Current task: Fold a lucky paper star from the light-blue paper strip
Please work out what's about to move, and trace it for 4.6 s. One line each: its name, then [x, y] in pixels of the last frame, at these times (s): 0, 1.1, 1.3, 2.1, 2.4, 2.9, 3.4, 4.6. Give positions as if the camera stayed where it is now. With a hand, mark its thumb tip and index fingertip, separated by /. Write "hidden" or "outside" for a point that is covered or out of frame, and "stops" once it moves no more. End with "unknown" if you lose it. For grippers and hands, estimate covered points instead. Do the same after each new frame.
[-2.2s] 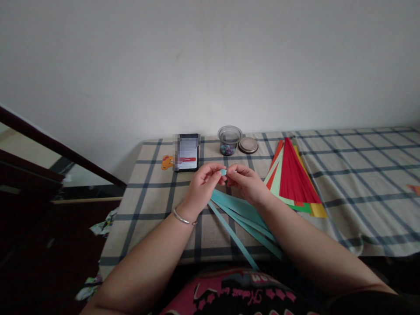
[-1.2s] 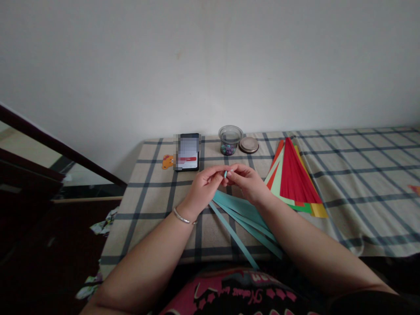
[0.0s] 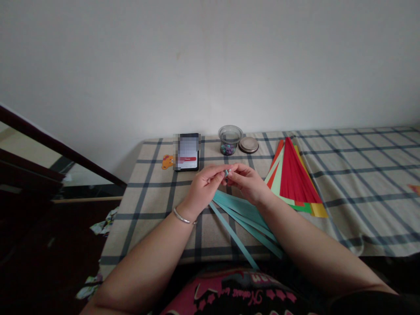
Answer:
left hand: [225, 174]/[233, 170] [226, 176]/[229, 171] [227, 176]/[228, 173] [226, 178]/[225, 172] stops
right hand: [228, 174]/[229, 178] [230, 171]/[229, 172] [228, 171]/[227, 172] [228, 171]/[226, 171] [228, 172]/[228, 169] [229, 169]/[232, 169] [225, 172]/[230, 171] [224, 173]/[230, 172]

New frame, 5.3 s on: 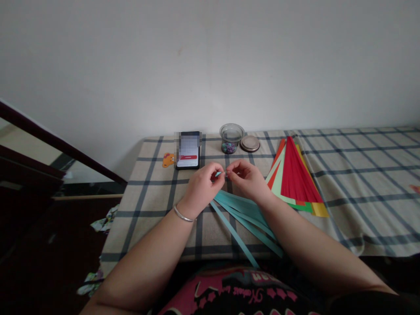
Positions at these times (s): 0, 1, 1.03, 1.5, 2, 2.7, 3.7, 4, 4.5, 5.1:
right hand: [225, 173]/[229, 172] [229, 177]/[229, 179] [229, 177]/[229, 179] [232, 173]/[230, 175] [231, 168]/[229, 171] [225, 173]/[228, 176] [232, 167]/[230, 170] [229, 172]/[229, 169] stops

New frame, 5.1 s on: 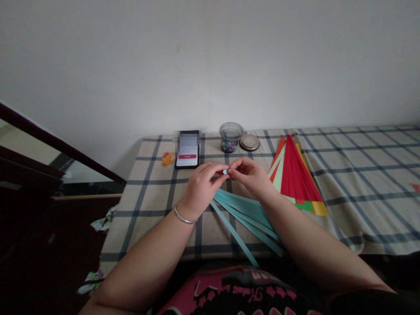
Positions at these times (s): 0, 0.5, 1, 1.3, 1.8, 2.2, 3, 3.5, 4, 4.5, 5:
left hand: [227, 175]/[228, 170] [226, 175]/[226, 169] [226, 175]/[227, 169] [225, 175]/[228, 171] [225, 175]/[228, 171] [226, 175]/[228, 171] [225, 171]/[225, 161] [225, 170]/[226, 169] stops

